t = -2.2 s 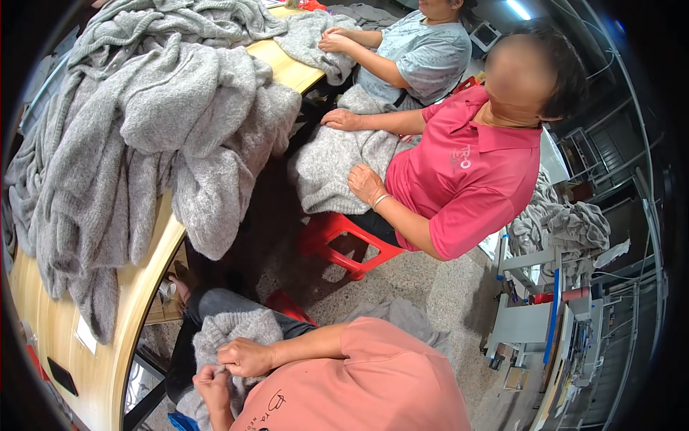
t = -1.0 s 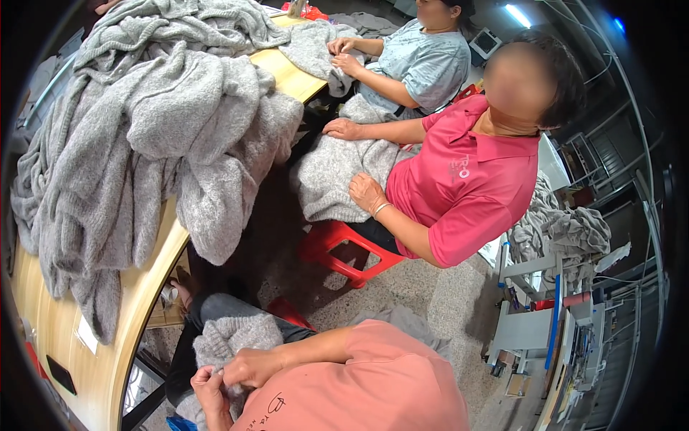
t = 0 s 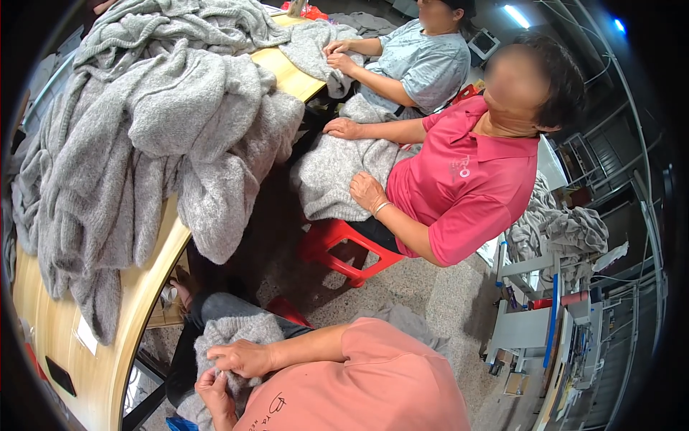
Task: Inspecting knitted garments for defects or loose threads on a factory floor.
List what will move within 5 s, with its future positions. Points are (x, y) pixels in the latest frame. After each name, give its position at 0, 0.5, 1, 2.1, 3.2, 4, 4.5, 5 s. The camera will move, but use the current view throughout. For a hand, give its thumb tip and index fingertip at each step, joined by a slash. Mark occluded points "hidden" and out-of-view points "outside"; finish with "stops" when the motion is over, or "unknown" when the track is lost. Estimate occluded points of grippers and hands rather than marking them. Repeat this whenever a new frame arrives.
grey knitted cardigan: (233, 343) (235, 341) (220, 354) (209, 366) (210, 363) (223, 359) (215, 354) (217, 350)
left hand: (225, 374)/(221, 367) (225, 375)/(222, 370) (229, 371)/(227, 367) (215, 374)/(213, 377) (218, 376)/(216, 380) (235, 371)/(232, 370) (237, 370)/(234, 370) (241, 372)/(239, 371)
right hand: (228, 370)/(228, 368) (236, 371)/(235, 366) (244, 363)/(242, 363) (230, 364)/(223, 365) (229, 365)/(222, 365) (269, 307)/(257, 296) (243, 365)/(238, 365) (237, 363)/(235, 363)

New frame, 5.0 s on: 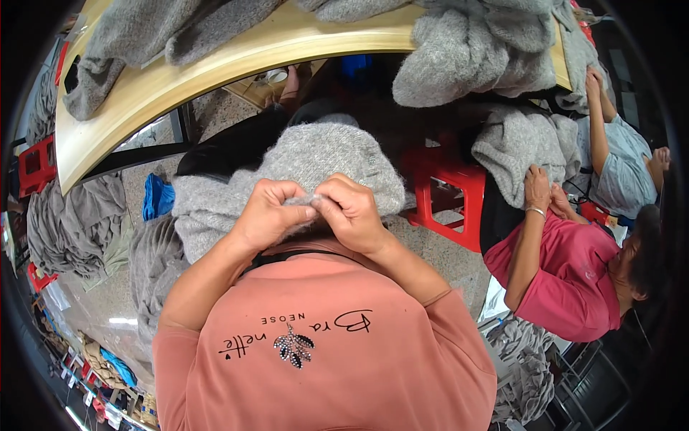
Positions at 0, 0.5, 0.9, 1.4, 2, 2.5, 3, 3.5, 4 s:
grey knitted cardigan: (312, 168) (313, 175) (310, 184) (320, 180) (334, 172) (340, 171) (337, 163) (330, 167) (307, 164)
left hand: (313, 212)/(311, 210) (294, 164)/(292, 163) (281, 161)/(279, 160) (333, 213)/(336, 207) (301, 207)/(296, 208) (289, 188)/(292, 184) (285, 180)/(287, 176) (283, 187)/(286, 188) (280, 208)/(281, 201)
right hand: (319, 201)/(318, 200) (338, 197)/(338, 193) (394, 204)/(391, 192) (344, 246)/(338, 242) (320, 226)/(316, 214) (307, 211)/(311, 208) (303, 190)/(306, 186) (302, 196)/(306, 190) (301, 205)/(296, 200)

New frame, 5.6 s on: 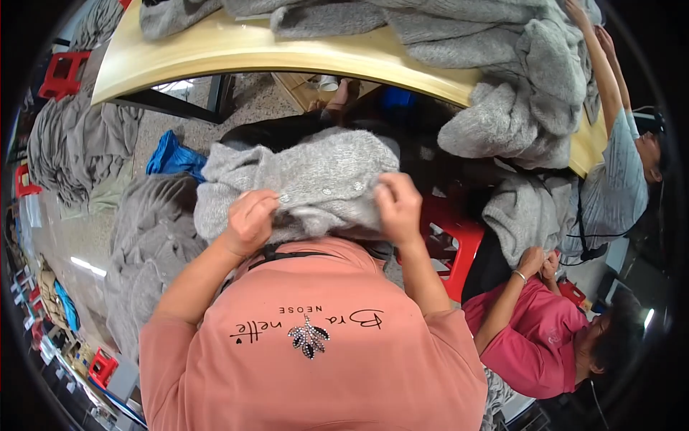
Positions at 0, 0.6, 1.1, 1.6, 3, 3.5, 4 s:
grey knitted cardigan: (312, 183) (299, 201) (102, 335) (144, 415) hidden hidden (132, 379)
left hand: (270, 204)/(276, 203) (224, 217)/(222, 207) (60, 354)/(63, 363) outside unknown
right hand: (370, 195)/(373, 184) (380, 180)/(376, 186) (336, 195)/(330, 190) (312, 197)/(310, 193) (340, 215)/(340, 206) (331, 217)/(332, 208) (321, 223)/(322, 214)

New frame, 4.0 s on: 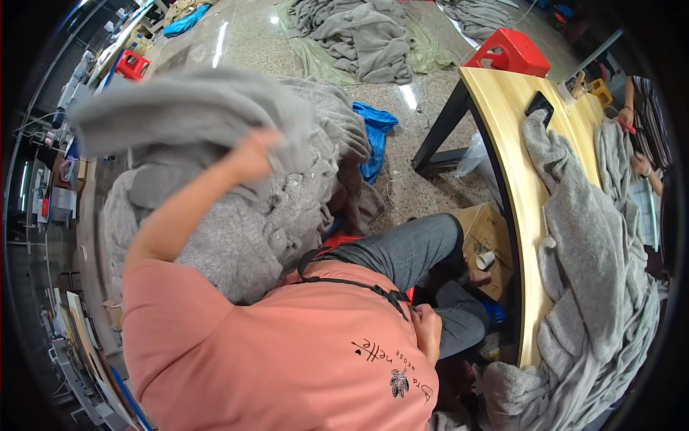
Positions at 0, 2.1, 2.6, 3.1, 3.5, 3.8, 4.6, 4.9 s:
grey knitted cardigan: (205, 124) (406, 160) stops
bundle of grey knitted cardigans: (592, 269) (566, 342) (545, 307) (542, 301) (526, 309) (532, 300) (526, 327) (550, 280)
grey knitted cardigan: hidden (468, 332) (475, 330) (486, 335) (457, 337) (457, 324) (482, 351) (492, 361)
left hand: (281, 161)/(288, 147) (524, 286)/(540, 283) (520, 250)/(526, 246) (327, 194)/(328, 194) (441, 222)/(461, 217) (527, 251)/(560, 238) (550, 249)/(549, 262) (567, 182)/(566, 172)
right hand: (414, 313)/(418, 310) (481, 371)/(486, 359) (490, 348)/(508, 358) (499, 374)/(503, 373) (497, 378)/(501, 374) (486, 350)/(494, 360) (499, 376)/(523, 357) (489, 401)/(502, 387)

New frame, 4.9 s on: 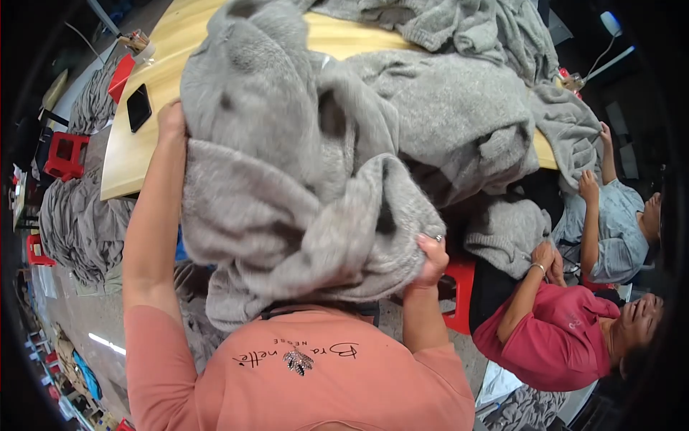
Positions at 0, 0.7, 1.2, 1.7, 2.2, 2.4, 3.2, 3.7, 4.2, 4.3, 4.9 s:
bundle of grey knitted cardigans: (274, 135) (253, 146) stops
grey knitted cardigan: (350, 248) (341, 257) (340, 252) (316, 263) (301, 258) (302, 258) (315, 260) (308, 245) (307, 256) stops
left hand: (183, 99)/(179, 95) (324, 253)/(324, 247) (331, 230)/(333, 226) (295, 266)/(302, 259) (287, 260)/(288, 256) (287, 257)/(287, 257) (280, 264)/(285, 263) (275, 249)/(286, 243) (286, 245)/(289, 234) (293, 248)/(296, 238) (296, 256)/(297, 251)
right hand: (422, 240)/(414, 208) (389, 271)/(399, 233) (387, 271)/(395, 252) (316, 284)/(311, 252) (298, 264)/(296, 251) (303, 283)/(293, 276) (301, 269)/(295, 261) (314, 253)/(302, 241) (320, 240)/(316, 231) (345, 222)/(349, 213) (317, 249)/(314, 243)

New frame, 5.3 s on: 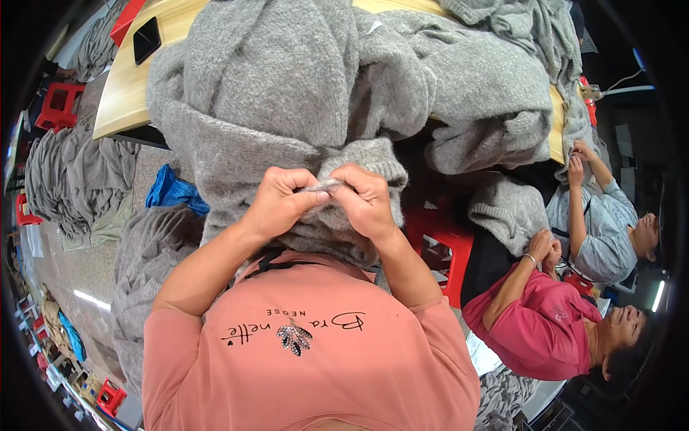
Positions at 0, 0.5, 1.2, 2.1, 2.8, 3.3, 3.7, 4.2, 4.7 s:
grey knitted cardigan: (334, 199) (335, 198) (338, 203) (340, 194) (331, 191) (330, 192) (332, 191) (332, 192) (337, 185)
left hand: (324, 201)/(321, 203) (329, 191)/(323, 195) (336, 185)/(332, 188) (327, 170)/(322, 165) (325, 191)/(329, 186) (318, 188)/(319, 185) (323, 184)/(320, 182) (323, 185)/(322, 186) (330, 197)/(329, 194)
right hand: (333, 189)/(331, 186) (345, 191)/(340, 192) (346, 192)/(349, 185) (367, 233)/(360, 224) (343, 194)/(338, 186) (347, 199)/(335, 183) (341, 192)/(338, 186) (347, 199)/(330, 186) (352, 210)/(347, 197)

